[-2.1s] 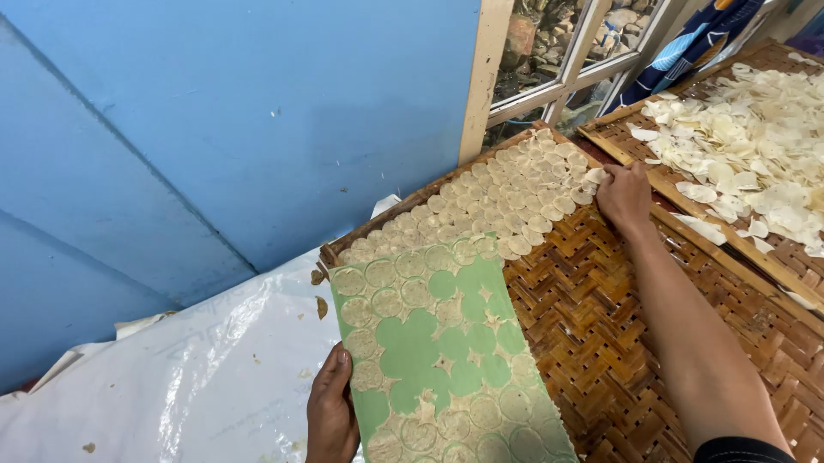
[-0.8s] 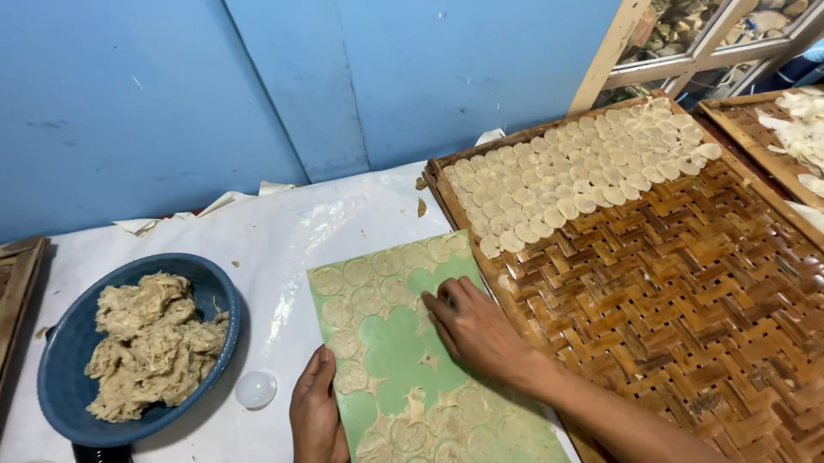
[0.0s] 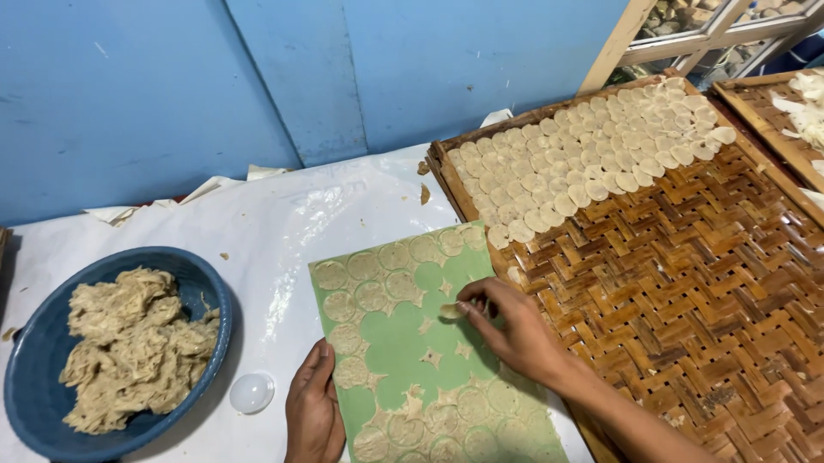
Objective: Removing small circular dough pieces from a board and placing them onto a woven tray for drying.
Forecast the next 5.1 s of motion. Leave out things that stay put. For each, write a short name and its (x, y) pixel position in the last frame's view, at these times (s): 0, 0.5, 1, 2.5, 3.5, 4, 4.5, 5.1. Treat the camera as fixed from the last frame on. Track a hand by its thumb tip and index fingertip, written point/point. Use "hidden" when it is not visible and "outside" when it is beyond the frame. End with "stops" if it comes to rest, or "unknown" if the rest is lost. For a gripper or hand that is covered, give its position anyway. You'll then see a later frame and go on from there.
round dough piece: (449, 311) (509, 257) (502, 259) stops
round dough piece: (402, 286) (402, 286) (402, 286) (425, 288) (440, 297) stops
right hand: (465, 309)/(460, 299) (516, 255)/(518, 249) (512, 257)/(512, 235) (438, 293)/(437, 283) (460, 316)/(450, 294) (472, 306)/(479, 285) (460, 317)/(454, 306) (470, 330)/(463, 312)

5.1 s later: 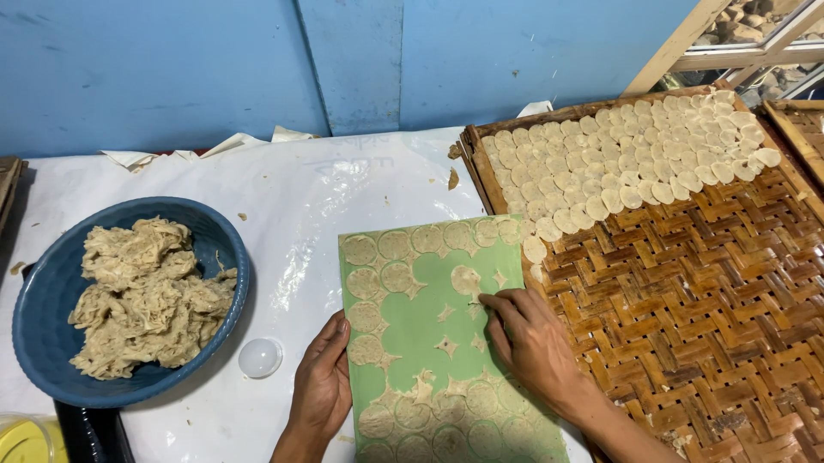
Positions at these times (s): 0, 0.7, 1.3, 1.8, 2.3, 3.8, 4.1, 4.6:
right hand: (490, 316)/(485, 297) (501, 310)/(494, 294) (513, 292)/(507, 287) (470, 289)/(469, 268) (493, 291)/(490, 278) (500, 248)/(504, 233) (502, 228)/(503, 215) (502, 227)/(504, 215)

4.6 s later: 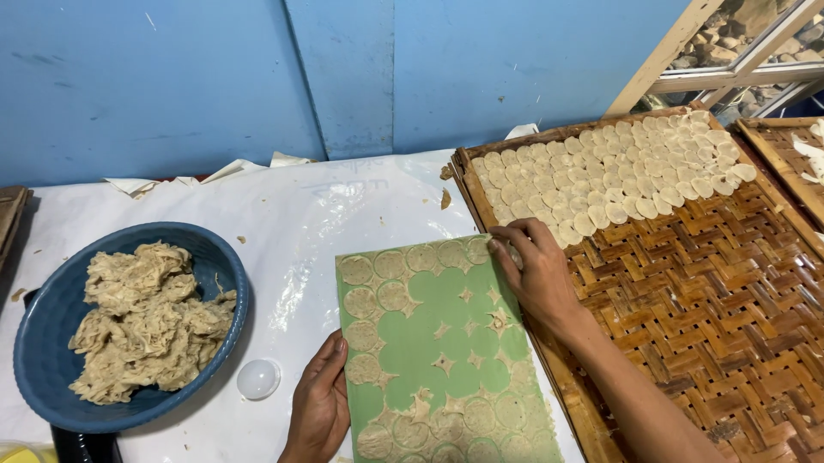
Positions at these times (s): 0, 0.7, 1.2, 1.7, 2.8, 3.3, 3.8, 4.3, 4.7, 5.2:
round dough piece: (478, 251) (478, 251) (478, 251) (478, 251) (478, 251) (478, 251) (479, 251) (481, 267) (583, 241) (563, 258)
right hand: (491, 245)/(493, 233) (515, 293)/(497, 282) (482, 267)/(494, 268) (507, 267)/(511, 259) (502, 296)/(490, 282) (485, 259)/(487, 242) (483, 255)/(486, 240) (490, 277)/(488, 266) (593, 249)/(596, 236) (571, 256)/(572, 250)

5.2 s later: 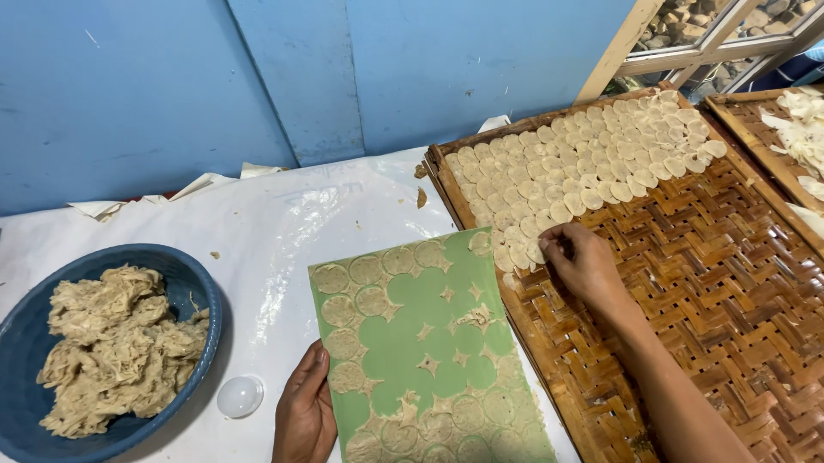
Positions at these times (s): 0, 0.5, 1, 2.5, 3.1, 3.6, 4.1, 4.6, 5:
round dough piece: (429, 253) (429, 253) (429, 253) (445, 281) (557, 262) (559, 244) (557, 244) stops
right hand: (547, 247)/(547, 241) (554, 243)/(559, 228) (441, 271)/(437, 242) (457, 281)/(450, 271) (566, 262)/(560, 256) (567, 239)/(566, 233) (565, 238)/(564, 224) (574, 235)/(570, 218) (496, 260)/(493, 236)

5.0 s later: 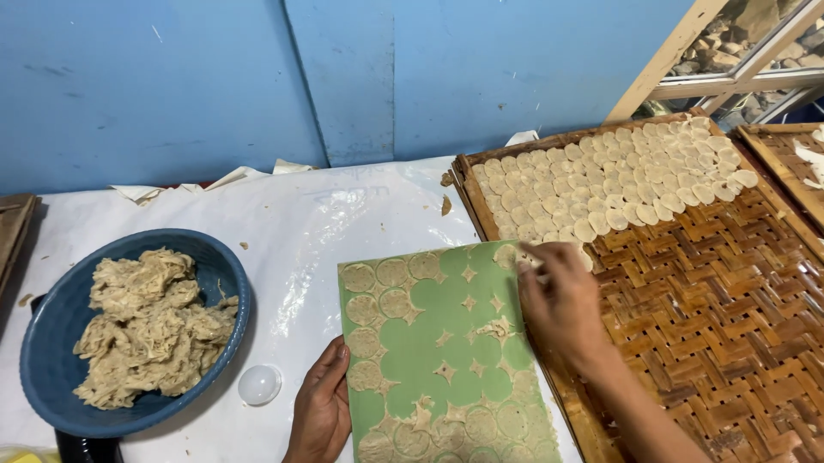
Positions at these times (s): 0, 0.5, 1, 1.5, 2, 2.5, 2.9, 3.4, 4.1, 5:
right hand: (521, 269)/(520, 246) (425, 292)/(433, 265) (428, 288)/(432, 275) (439, 288)/(434, 262) (461, 279)/(465, 272) (461, 290)/(454, 276) (445, 285)/(449, 280) (432, 275)/(424, 252) (426, 283)/(429, 274) (417, 282)/(422, 253)

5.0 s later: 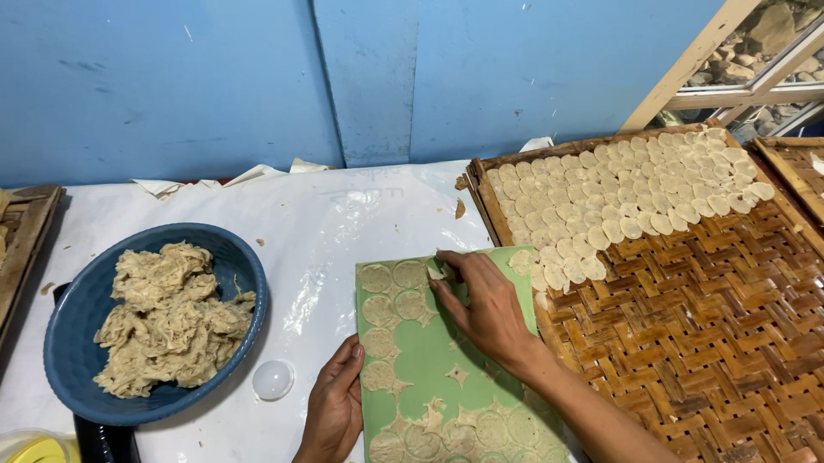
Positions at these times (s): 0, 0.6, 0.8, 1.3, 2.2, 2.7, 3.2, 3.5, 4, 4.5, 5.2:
round dough piece: (435, 273) (432, 283) (438, 282) (472, 294) (487, 332) (511, 340) (527, 346) (592, 292) (621, 257) stops
right hand: (434, 282)/(440, 253) (436, 292)/(434, 284) (441, 290)/(438, 279) (473, 298)/(473, 294) (477, 334)/(470, 304) (503, 345)/(501, 299) (520, 348)/(529, 280) (581, 292)/(584, 284) (611, 259)/(622, 246) stops

